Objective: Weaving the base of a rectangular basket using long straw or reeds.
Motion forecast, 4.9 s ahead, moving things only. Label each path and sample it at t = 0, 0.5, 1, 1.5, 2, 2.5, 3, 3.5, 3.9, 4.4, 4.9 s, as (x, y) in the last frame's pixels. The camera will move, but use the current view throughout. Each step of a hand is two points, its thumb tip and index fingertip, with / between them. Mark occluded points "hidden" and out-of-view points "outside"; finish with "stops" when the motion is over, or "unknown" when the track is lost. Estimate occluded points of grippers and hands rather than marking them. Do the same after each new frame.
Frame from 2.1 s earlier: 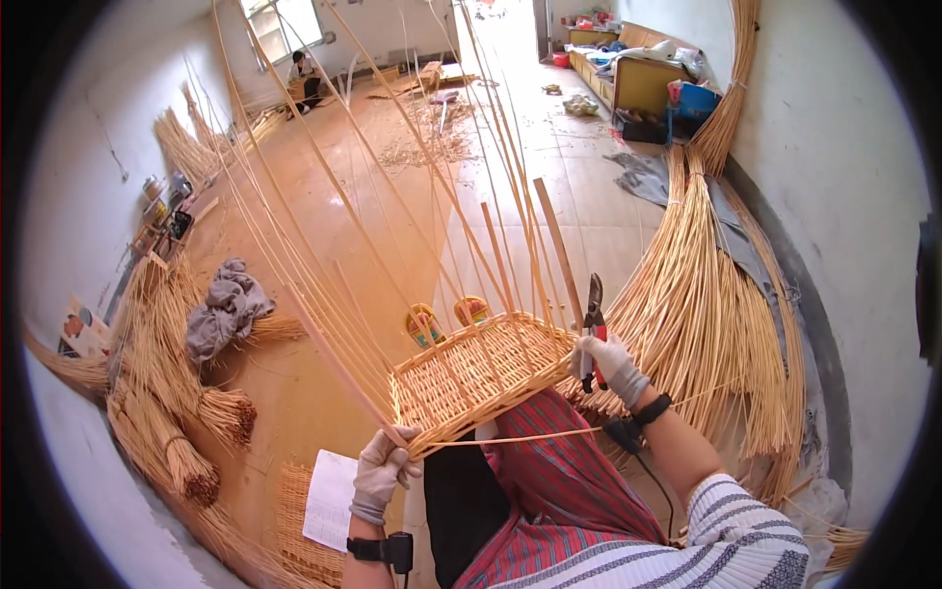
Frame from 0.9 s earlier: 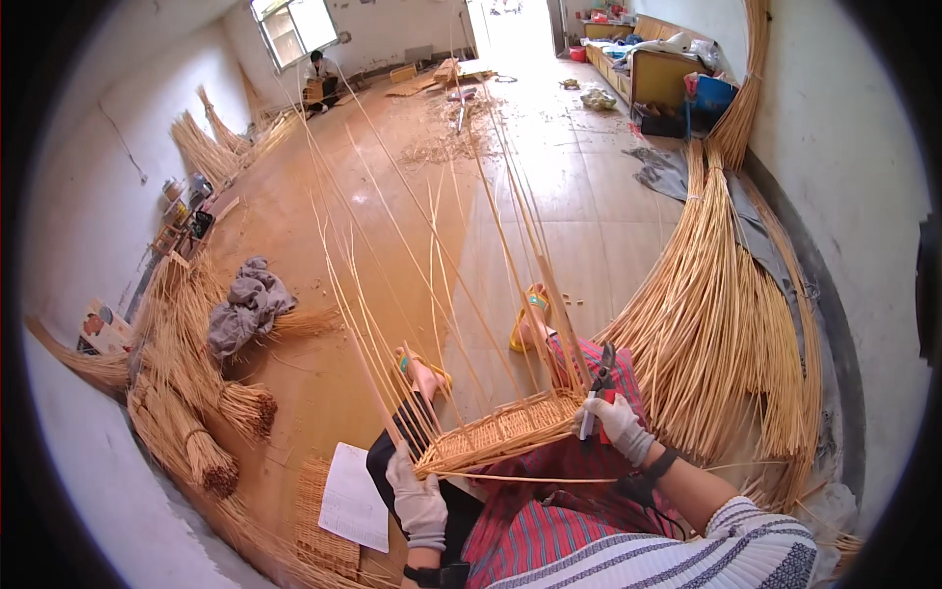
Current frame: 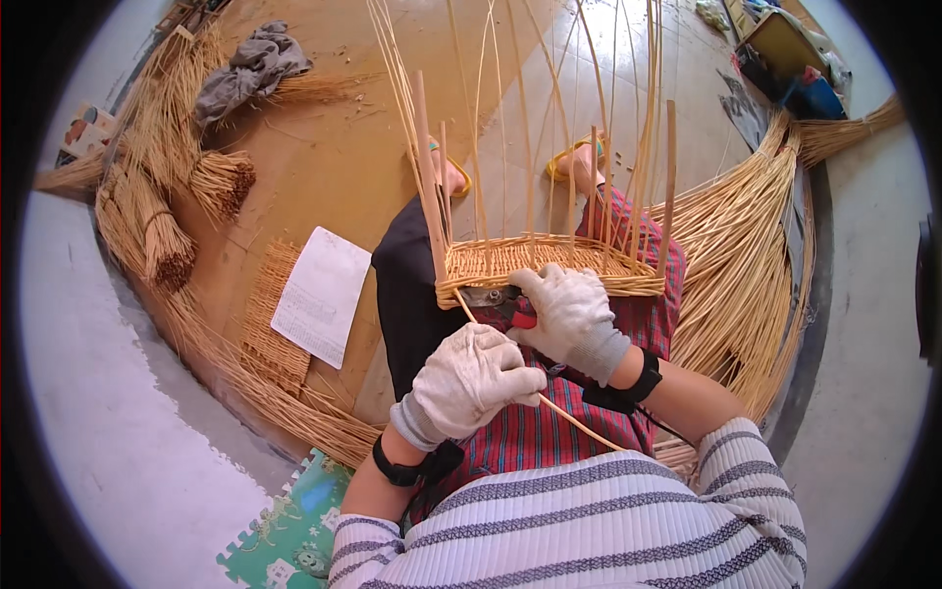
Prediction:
rectangular woven basket with upright stakes: (548, 265) (548, 265) (548, 265) (528, 271) (589, 266) (547, 285) (550, 266) stops
red-handled pruning shears: (508, 305) (558, 361) (670, 306) (670, 300) (690, 321) (688, 323) (675, 306) (594, 325) (579, 313) (557, 330) (615, 349)
single long reed offcut: (539, 396) (470, 336) hidden hidden hidden hidden hidden hidden hidden hidden hidden
pair of thin reed offcuts: hidden hidden hidden hidden hidden (593, 385) (593, 385) (599, 402) (617, 397) (580, 437) hidden
left hand: (529, 399)/(537, 387) (410, 340)/(427, 313) (341, 395)/(323, 383) (653, 268)/(638, 247) (614, 288)/(615, 257) (450, 328)/(452, 310) (525, 349)/(533, 315) (604, 441)/(634, 430) (624, 447)/(653, 426) (577, 470)/(623, 440) (399, 327)/(414, 284)
right hand: (514, 332)/(523, 285) (576, 371)/(568, 344) (657, 310)/(651, 305) (659, 306)/(649, 298) (689, 317)/(673, 306) (688, 313)/(673, 300) (644, 315)/(656, 294) (592, 349)/(627, 296) (578, 346)/(606, 304) (566, 357)/(585, 307) (619, 356)/(627, 328)

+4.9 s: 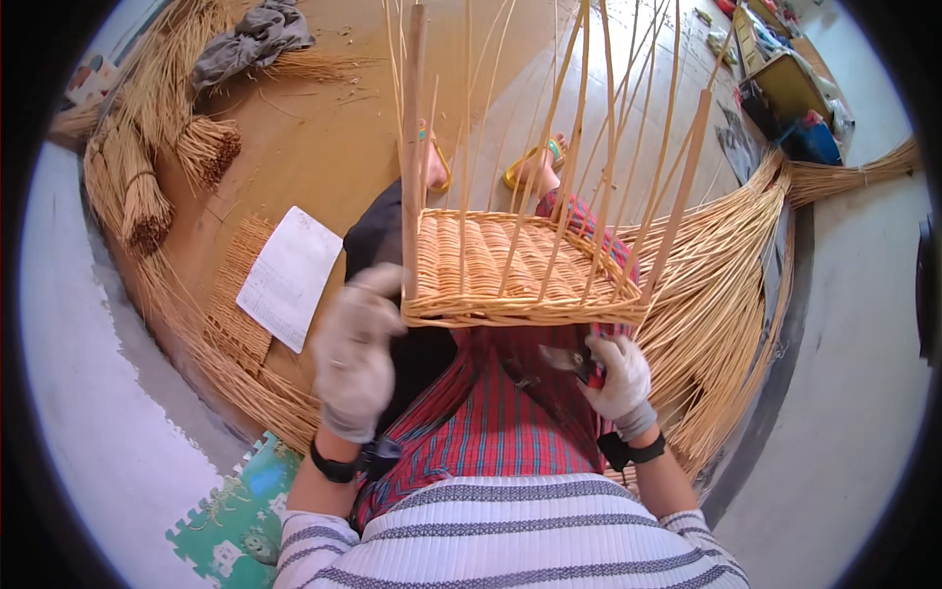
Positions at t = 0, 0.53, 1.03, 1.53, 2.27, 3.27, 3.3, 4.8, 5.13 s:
rectangular woven basket with upright stakes: (518, 268) (518, 268) (518, 268) (518, 268) (518, 268) (518, 268) (518, 268) (590, 260) (600, 229)
red-handled pruning shears: (577, 364) (605, 348) (594, 342) (596, 341) (598, 336) hidden hidden hidden hidden
left hand: (358, 321)/(378, 279) (349, 286)/(355, 278) (341, 286)/(349, 283) (346, 285)/(352, 279) (345, 282)/(355, 280) (546, 334)/(556, 297) (578, 343)/(591, 297) (559, 376)/(577, 367) (453, 262)/(443, 249)
right hand: (581, 371)/(591, 344) (592, 352)/(600, 335) (581, 346)/(592, 336) (583, 349)/(592, 336) (583, 348)/(589, 337) (564, 365)/(571, 361) (562, 369)/(566, 366) (692, 306)/(694, 300) (667, 326)/(670, 318)

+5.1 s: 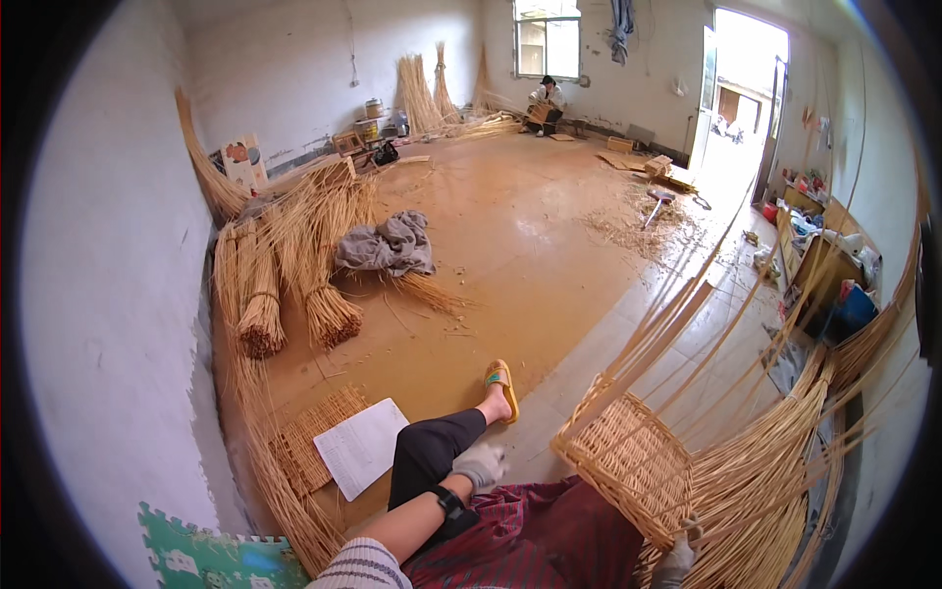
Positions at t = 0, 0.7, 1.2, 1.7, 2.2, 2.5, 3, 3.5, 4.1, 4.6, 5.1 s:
rectangular woven basket with upright stakes: (630, 459) (614, 445) (614, 444) (624, 447) (629, 446) (633, 448) (631, 456) (597, 455) (534, 472) stops
left hand: (504, 470)/(500, 460) (466, 483)/(479, 472) (325, 479)/(329, 466) (445, 453)/(416, 429) (435, 458)/(437, 454) (492, 495)/(496, 461) (543, 441)/(537, 404) (508, 451)/(508, 451) (442, 486)/(447, 462) (437, 489)/(444, 476) (447, 485)/(449, 479)
right hand: (679, 531)/(682, 524) (632, 534)/(634, 529) (630, 534)/(629, 527) (629, 535)/(627, 530) (633, 531)/(629, 527) (636, 530)/(631, 530) (642, 529)/(635, 531) (675, 491)/(672, 486) (621, 493)/(628, 490) stops

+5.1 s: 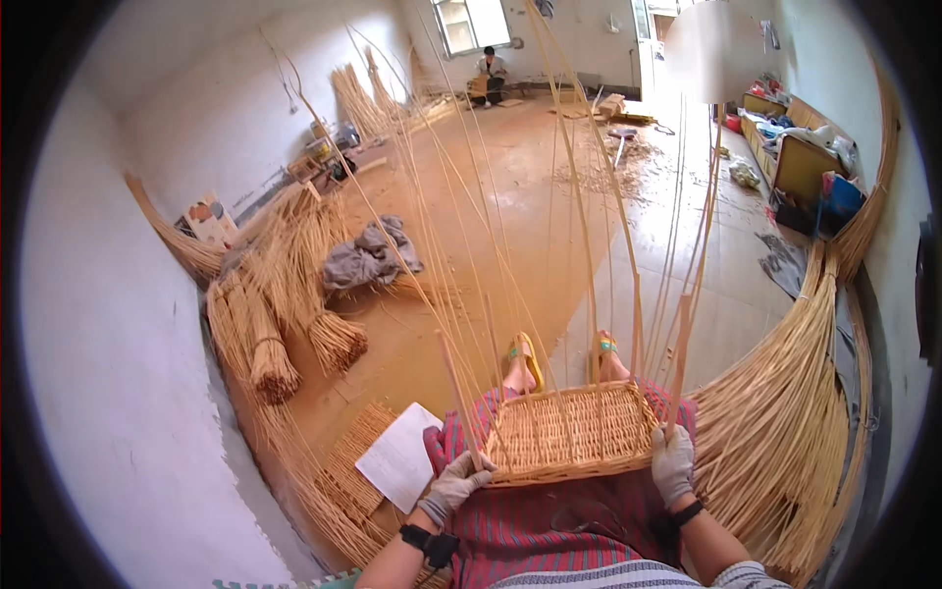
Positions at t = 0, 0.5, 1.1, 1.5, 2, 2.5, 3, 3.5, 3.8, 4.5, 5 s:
left hand: (490, 474)/(490, 468) (477, 478)/(487, 461) (475, 476)/(482, 464) (472, 473)/(477, 462) (472, 468)/(477, 456) (474, 465)/(477, 453) (472, 472)/(479, 455) (577, 473)/(581, 426) (587, 468)/(592, 416) (594, 470)/(600, 427) (592, 465)/(597, 443)
right hand: (657, 432)/(662, 430) (655, 434)/(657, 433) (647, 436)/(652, 430) (642, 434)/(646, 430) (640, 436)/(647, 431) (641, 434)/(647, 429) (645, 434)/(649, 429) (618, 397)/(623, 380) (619, 370)/(605, 392) (600, 282)/(589, 304) (600, 402)/(596, 389)

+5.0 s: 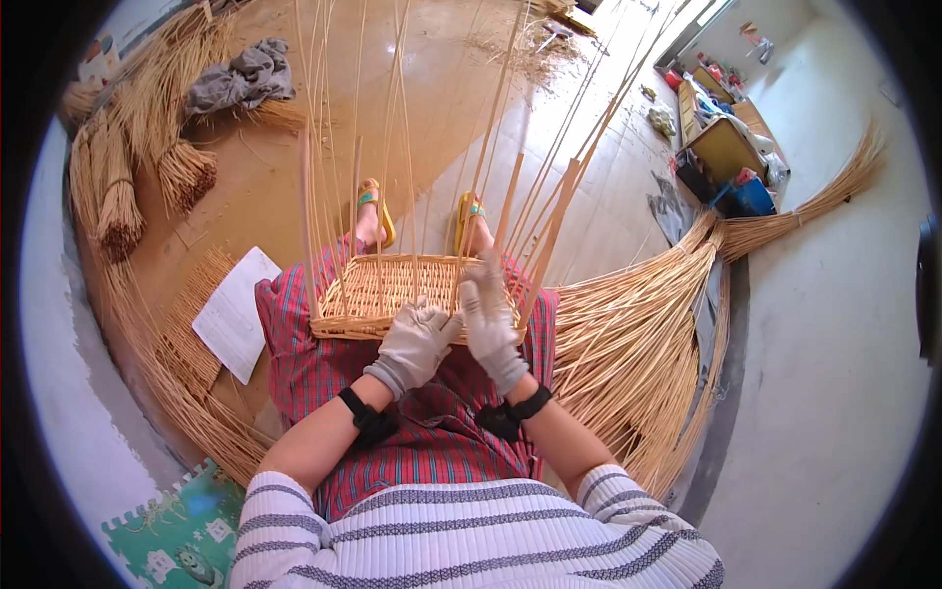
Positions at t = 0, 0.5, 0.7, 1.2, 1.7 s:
rectangular woven basket with upright stakes: (417, 297) (420, 298) (415, 300) (436, 266) (434, 298)
left hand: (448, 345)/(458, 320) (443, 338)/(450, 318) (440, 342)/(452, 312) (437, 272)/(446, 239) (434, 327)/(437, 307)
right hand: (477, 273)/(472, 257) (437, 260)/(423, 269) (483, 301)/(489, 281) (460, 274)/(487, 248) (454, 336)/(474, 314)

